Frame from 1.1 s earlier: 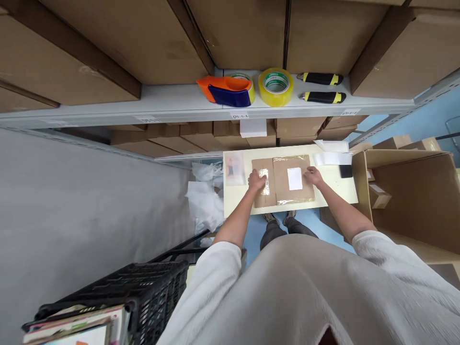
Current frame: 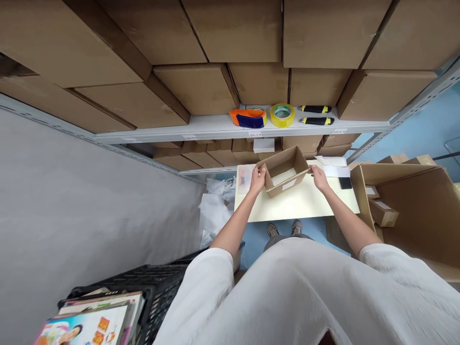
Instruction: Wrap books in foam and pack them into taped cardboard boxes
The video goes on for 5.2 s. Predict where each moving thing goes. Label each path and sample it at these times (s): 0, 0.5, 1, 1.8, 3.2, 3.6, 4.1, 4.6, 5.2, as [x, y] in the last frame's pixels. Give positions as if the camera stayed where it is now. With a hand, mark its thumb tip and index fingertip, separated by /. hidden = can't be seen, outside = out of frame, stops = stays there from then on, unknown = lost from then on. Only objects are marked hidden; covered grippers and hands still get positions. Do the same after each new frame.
small cardboard box with white label: [284, 172] [281, 174] [282, 178] [283, 178] [283, 184] [286, 187] stops
orange and blue tape dispenser: [249, 118] [249, 118] [249, 118] [249, 118] [249, 118] [249, 118] [249, 118] [247, 118] [274, 166]
left hand: [264, 168]/[263, 164] [264, 173]/[263, 162] [259, 169]/[263, 164] [267, 179]/[266, 170] [267, 183]/[266, 175] [272, 185]/[271, 177] stops
right hand: [312, 164]/[305, 168] [306, 166]/[302, 174] [308, 168]/[302, 177] [299, 169]/[301, 169] [298, 176]/[302, 175] [303, 180]/[304, 179] [302, 174]/[303, 169] [255, 122]/[254, 117] [285, 168]/[281, 163]

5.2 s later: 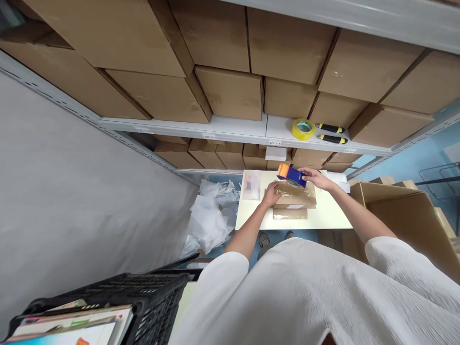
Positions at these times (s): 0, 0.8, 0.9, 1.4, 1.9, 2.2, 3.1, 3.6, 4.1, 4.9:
orange and blue tape dispenser: [292, 174] [299, 189] [298, 189] [294, 190] [296, 186] [298, 187] [293, 189] stops
left hand: [282, 193]/[281, 185] [287, 188]/[285, 183] [287, 189]/[284, 182] [283, 189]/[278, 181] [273, 185]/[264, 177] [272, 187]/[262, 181] [269, 191]/[261, 185] [275, 192]/[269, 187] [276, 192]/[269, 186] [285, 209]/[283, 181]
right hand: [300, 178]/[295, 173] [309, 192]/[302, 187] [309, 191]/[301, 187] [297, 197]/[296, 187] [301, 194]/[302, 188] [305, 193]/[305, 187] [300, 193]/[300, 187] [298, 194]/[300, 187] [298, 194]/[300, 187] [296, 198]/[294, 185]

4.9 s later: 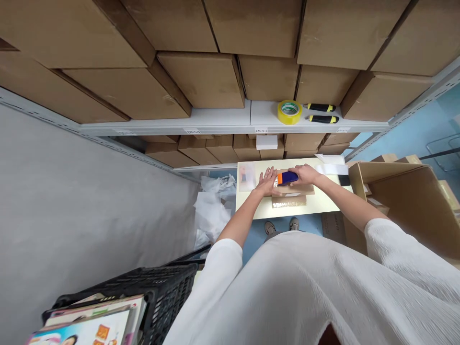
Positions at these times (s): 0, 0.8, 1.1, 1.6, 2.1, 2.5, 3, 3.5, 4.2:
orange and blue tape dispenser: [288, 177] [316, 177] [316, 176] [318, 177] [326, 175] [323, 177] [322, 177] [325, 177] [328, 177]
left hand: [282, 196]/[278, 169] [276, 195]/[276, 169] [289, 196]/[291, 169] [285, 196]/[290, 170] [285, 196]/[289, 171] [285, 196]/[288, 171] [300, 196]/[302, 170] stops
right hand: [291, 185]/[288, 172] [318, 181]/[314, 170] [317, 181]/[312, 170] [323, 182]/[315, 170] [329, 180]/[322, 169] [326, 182]/[320, 172] [325, 182]/[319, 171] [329, 182]/[322, 171] [331, 181]/[326, 171]

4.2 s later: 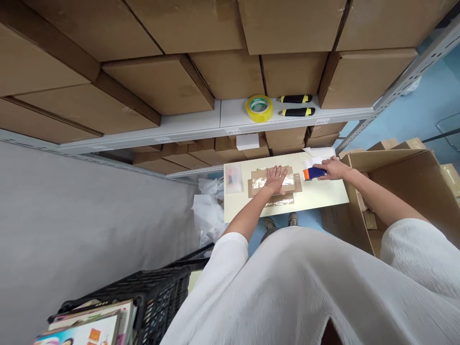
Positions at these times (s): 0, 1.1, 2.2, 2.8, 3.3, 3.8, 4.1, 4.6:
small cardboard box with white label: [275, 183] [274, 184] [277, 184] [275, 184] [275, 185] [275, 183] [275, 183] [272, 169]
orange and blue tape dispenser: [315, 173] [299, 175] [264, 143] [226, 115] stops
left hand: [285, 195]/[287, 168] [285, 195]/[287, 169] [260, 184]/[256, 171] [260, 189]/[254, 173] [261, 188]/[255, 173] [264, 183]/[260, 171] [256, 179]/[253, 170] [252, 174]/[247, 167]
right hand: [317, 178]/[313, 167] [301, 179]/[300, 173] [273, 140]/[264, 133] [236, 120]/[228, 108] [266, 165]/[260, 154] [284, 179]/[289, 166] [293, 172]/[298, 166] [294, 167]/[295, 161]

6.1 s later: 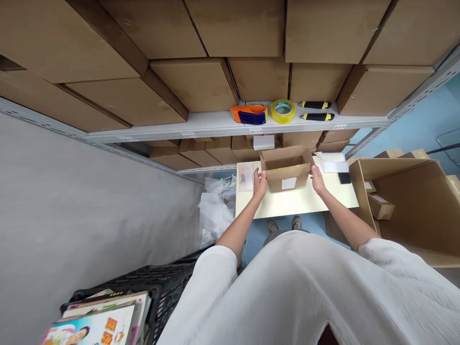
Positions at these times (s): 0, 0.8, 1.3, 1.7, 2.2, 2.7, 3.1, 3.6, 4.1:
small cardboard box with white label: [286, 171] [287, 176] [287, 180] stops
right hand: [313, 166]/[308, 165] [305, 167]/[302, 164] [302, 191]/[299, 168] [299, 191]/[295, 165] stops

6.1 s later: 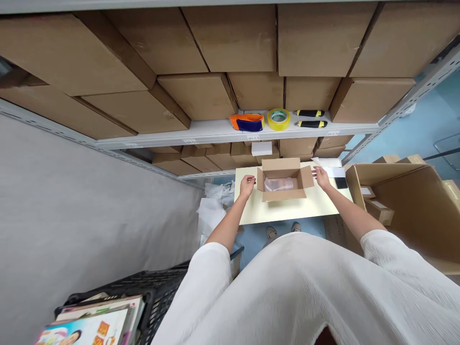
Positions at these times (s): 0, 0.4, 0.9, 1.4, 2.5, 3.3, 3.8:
small cardboard box with white label: [282, 180] [283, 180] [283, 181] [283, 183] [275, 186] stops
left hand: [254, 178]/[254, 178] [264, 181]/[261, 180] [260, 200]/[266, 184] [267, 184]/[261, 178] [259, 185]/[256, 181] [257, 185]/[258, 183] [258, 186]/[260, 184]
right hand: [312, 168]/[310, 168] [301, 176]/[303, 171] [299, 179]/[299, 166] [298, 173]/[298, 174] [290, 182]/[290, 178] [286, 172]/[284, 168] [255, 128]/[253, 122]

